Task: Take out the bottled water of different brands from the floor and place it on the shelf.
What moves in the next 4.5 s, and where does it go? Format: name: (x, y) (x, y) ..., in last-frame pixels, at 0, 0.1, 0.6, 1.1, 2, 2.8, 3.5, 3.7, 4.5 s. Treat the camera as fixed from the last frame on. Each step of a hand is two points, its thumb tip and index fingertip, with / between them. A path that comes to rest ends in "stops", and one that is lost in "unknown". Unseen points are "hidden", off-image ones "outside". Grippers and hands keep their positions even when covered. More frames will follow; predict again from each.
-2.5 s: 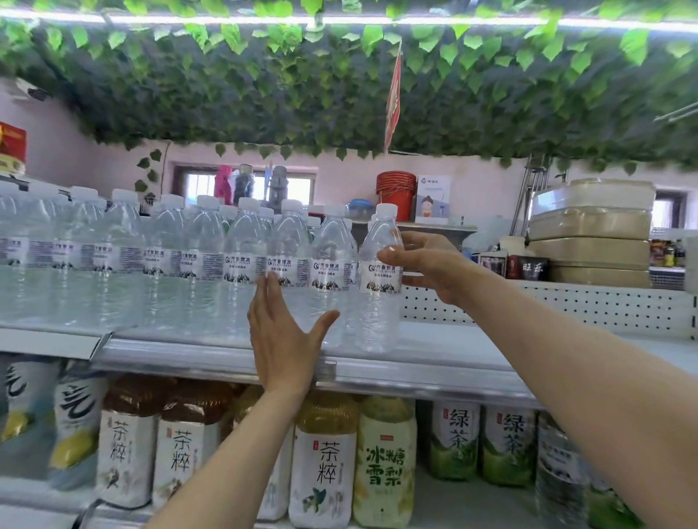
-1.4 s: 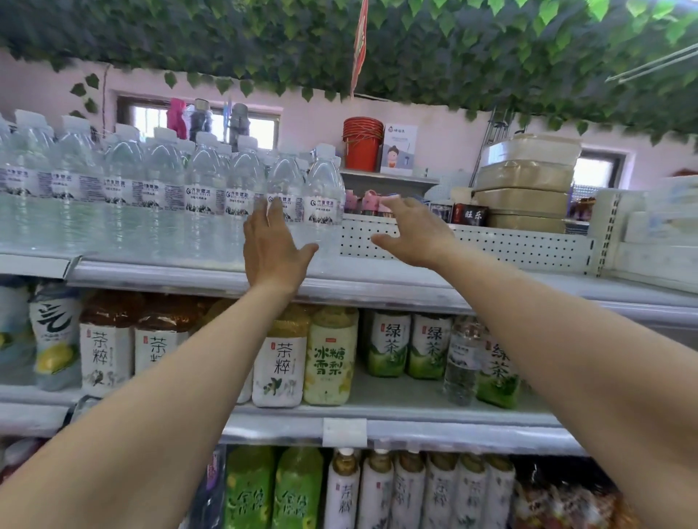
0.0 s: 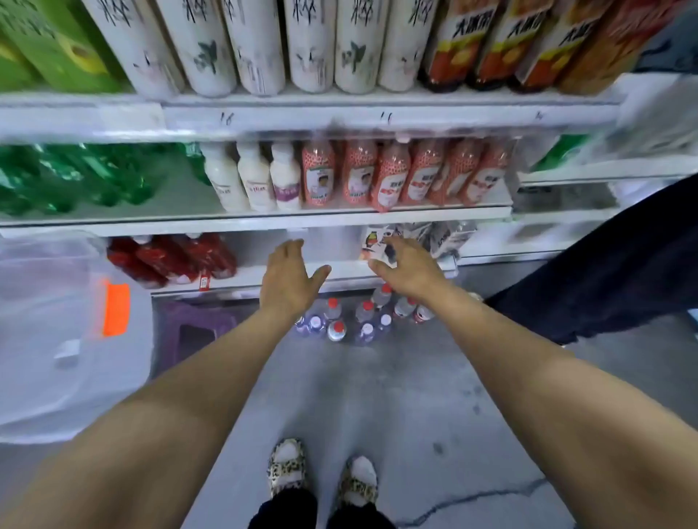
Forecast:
purple-tinted Ganten water bottle: (384, 323) (384, 323) (384, 323) (385, 342) (405, 372) hidden hidden hidden hidden
purple-tinted Ganten water bottle: (366, 333) (366, 333) (366, 333) (366, 334) (350, 365) hidden hidden hidden hidden
left hand: (324, 268)/(297, 247) (320, 314)/(301, 295) (368, 352)/(352, 329) (373, 344)/(363, 327) (359, 313)/(353, 328) unknown
right hand: (372, 262)/(387, 242) (366, 311)/(378, 301) (383, 340)/(395, 323) (379, 341)/(390, 329) (393, 340)/(389, 345) unknown

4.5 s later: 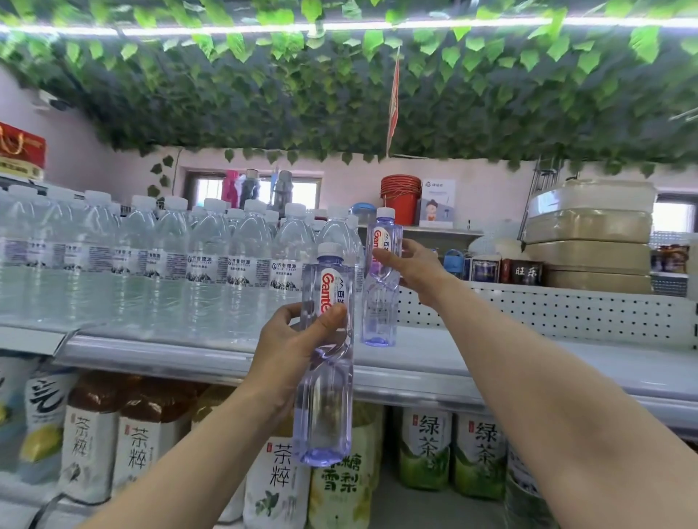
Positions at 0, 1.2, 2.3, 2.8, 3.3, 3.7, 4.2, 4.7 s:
purple-tinted Ganten water bottle: (326, 358) (432, 269) (420, 281) stops
left hand: (347, 315)/(325, 307) (378, 277)/(328, 257) (346, 305)/(272, 278) (345, 294)/(286, 260) (410, 354)/(361, 304) (487, 508)/(427, 460) outside outside
right hand: (373, 250)/(383, 243) (433, 211)/(432, 222) (411, 239)/(415, 243) (421, 283)/(439, 245) (473, 354)/(487, 309) (549, 512)/(548, 450) outside outside

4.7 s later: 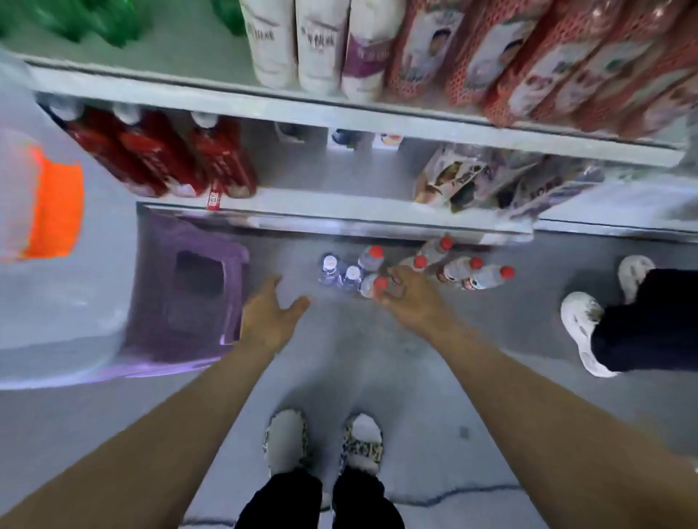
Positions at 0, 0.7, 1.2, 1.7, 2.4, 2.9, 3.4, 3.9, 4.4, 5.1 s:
purple-tinted Ganten water bottle: (329, 269) (324, 275) (302, 286) (296, 282) (287, 332) hidden hidden hidden hidden hidden
purple-tinted Ganten water bottle: (351, 278) (346, 278) (326, 275) (327, 270) (340, 332) (447, 310) hidden hidden hidden hidden
left hand: (307, 298)/(280, 281) (331, 286)/(326, 261) (310, 297)/(304, 270) (307, 288)/(294, 268) (284, 315)/(290, 313) (233, 118)/(297, 201) unknown
right hand: (369, 293)/(378, 286) (332, 288)/(343, 269) (317, 268)/(318, 255) (314, 273)/(330, 246) (338, 299)/(329, 312) (493, 81)/(393, 210) unknown

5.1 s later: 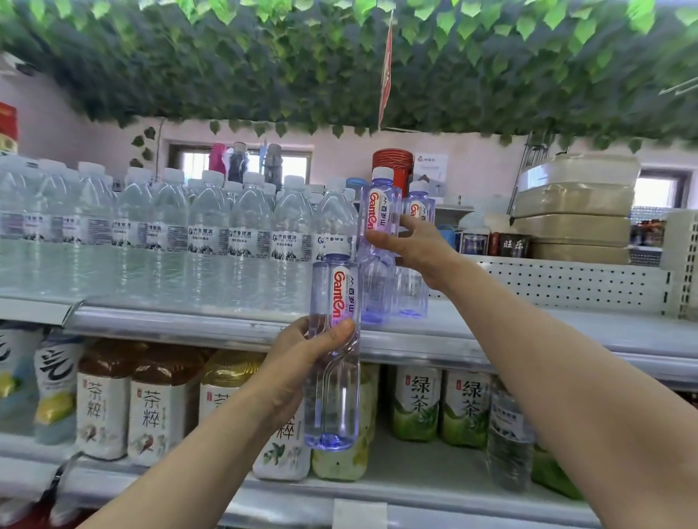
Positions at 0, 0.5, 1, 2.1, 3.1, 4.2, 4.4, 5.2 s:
purple-tinted Ganten water bottle: (334, 349) (384, 332) (435, 250) (416, 250) (428, 226) stops
left hand: (356, 329)/(348, 324) (405, 311)/(400, 311) (407, 258)/(371, 248) (378, 292)/(310, 263) (443, 354)/(396, 314) outside outside outside
right hand: (365, 234)/(375, 224) (400, 226)/(394, 238) (435, 196)/(434, 192) (411, 264)/(414, 254) (506, 361)/(517, 317) outside outside outside

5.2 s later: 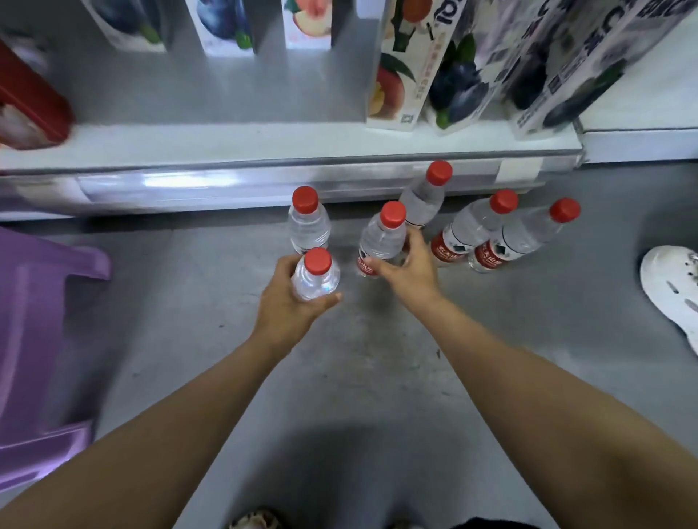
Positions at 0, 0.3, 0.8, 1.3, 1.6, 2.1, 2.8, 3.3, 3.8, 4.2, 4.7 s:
red-capped Nongfu Spring water bottle: (315, 276) (305, 318) hidden hidden hidden hidden hidden hidden hidden hidden hidden
red-capped Nongfu Spring water bottle: (381, 240) (398, 284) hidden hidden hidden hidden hidden hidden hidden hidden hidden
left hand: (339, 299)/(308, 262) (322, 298)/(304, 297) unknown
right hand: (363, 268)/(389, 236) (380, 302)/(400, 280) unknown

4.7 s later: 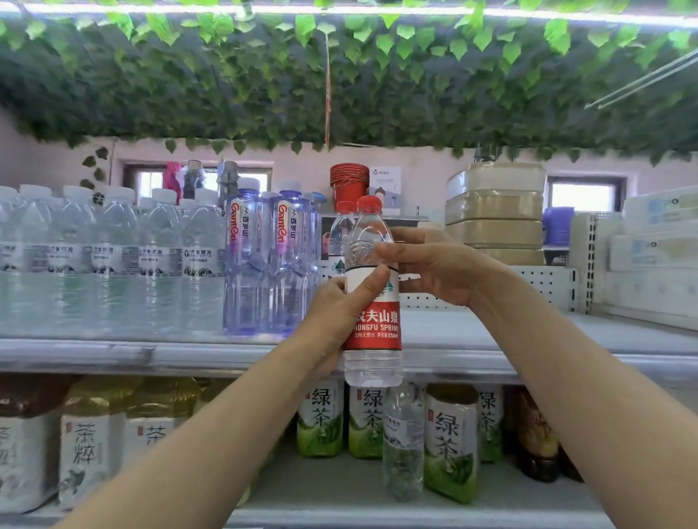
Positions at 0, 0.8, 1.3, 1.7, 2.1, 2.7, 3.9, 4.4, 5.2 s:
red-capped Nongfu Spring water bottle: (372, 292) (338, 265) (336, 264) (333, 264) (332, 265) (336, 262) hidden hidden hidden
left hand: (393, 277)/(384, 282) (296, 291)/(219, 269) (300, 294)/(220, 269) (298, 294)/(220, 270) (296, 294)/(219, 272) (329, 305)/(284, 261) outside outside outside
right hand: (377, 251)/(367, 242) (333, 241)/(335, 230) (334, 265)/(340, 245) (333, 268)/(338, 237) (332, 268)/(344, 241) (385, 298)/(403, 256) outside outside outside

